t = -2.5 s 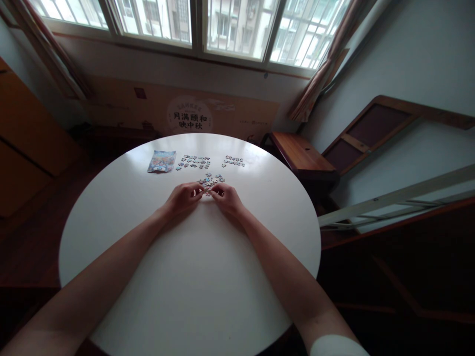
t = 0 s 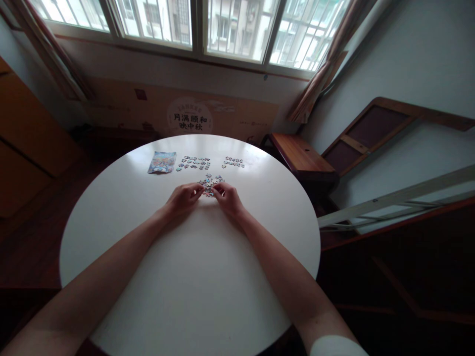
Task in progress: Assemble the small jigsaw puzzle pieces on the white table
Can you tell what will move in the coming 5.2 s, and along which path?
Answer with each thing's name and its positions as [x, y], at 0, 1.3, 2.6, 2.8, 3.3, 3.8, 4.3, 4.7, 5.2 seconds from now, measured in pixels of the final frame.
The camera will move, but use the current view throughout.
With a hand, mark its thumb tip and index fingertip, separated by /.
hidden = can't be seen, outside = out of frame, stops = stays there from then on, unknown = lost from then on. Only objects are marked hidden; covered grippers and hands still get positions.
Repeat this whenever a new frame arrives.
small jigsaw piece: [211, 188] [223, 182] [228, 174] [227, 170] stops
right hand: [212, 189]/[211, 192] [225, 183]/[223, 185] [228, 178]/[225, 177] [228, 173]/[224, 171] [228, 173]/[226, 171] [224, 173]/[222, 168] [224, 174]/[221, 167] [225, 179]/[221, 175] [221, 184]/[219, 184]

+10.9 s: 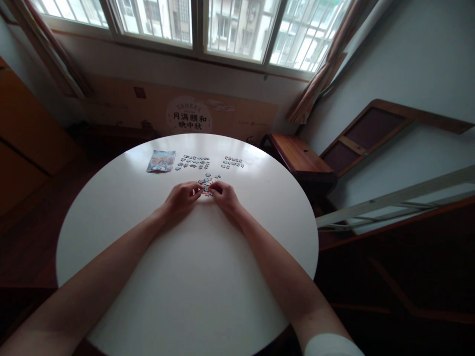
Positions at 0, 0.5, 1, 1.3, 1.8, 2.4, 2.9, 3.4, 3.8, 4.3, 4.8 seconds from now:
small jigsaw piece: [205, 188] [205, 188] [204, 188] [204, 188] [205, 188] [205, 187] [183, 175] [181, 178] [182, 175] [183, 173] [183, 171]
left hand: [202, 192]/[203, 192] [202, 192]/[203, 192] [202, 192]/[203, 192] [202, 192]/[203, 192] [202, 191]/[203, 192] [203, 191]/[203, 192] [181, 179]/[179, 181] [181, 181]/[182, 180] [187, 183]/[187, 180] [192, 184]/[188, 174] [194, 182]/[189, 172]

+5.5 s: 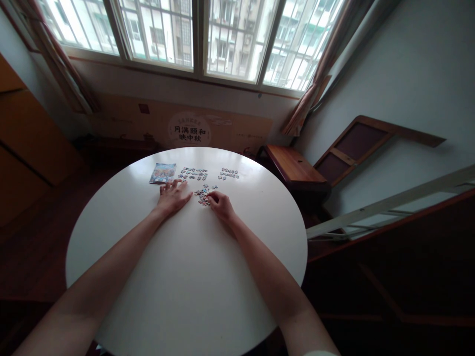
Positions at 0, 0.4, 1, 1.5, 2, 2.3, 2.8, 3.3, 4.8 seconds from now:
left hand: [192, 193]/[187, 183] [192, 193]/[186, 183] [192, 194]/[187, 183] [193, 193]/[186, 182] [190, 192]/[188, 195] [199, 200]/[193, 208] [199, 201]/[193, 207] [199, 201]/[193, 207] [201, 201]/[202, 200]
right hand: [208, 198]/[205, 199] [208, 197]/[206, 198] [209, 197]/[206, 198] [209, 198]/[205, 199] [220, 195]/[216, 192] [217, 196]/[215, 192] [207, 199]/[207, 192] [209, 198]/[209, 195] [205, 195]/[206, 192]

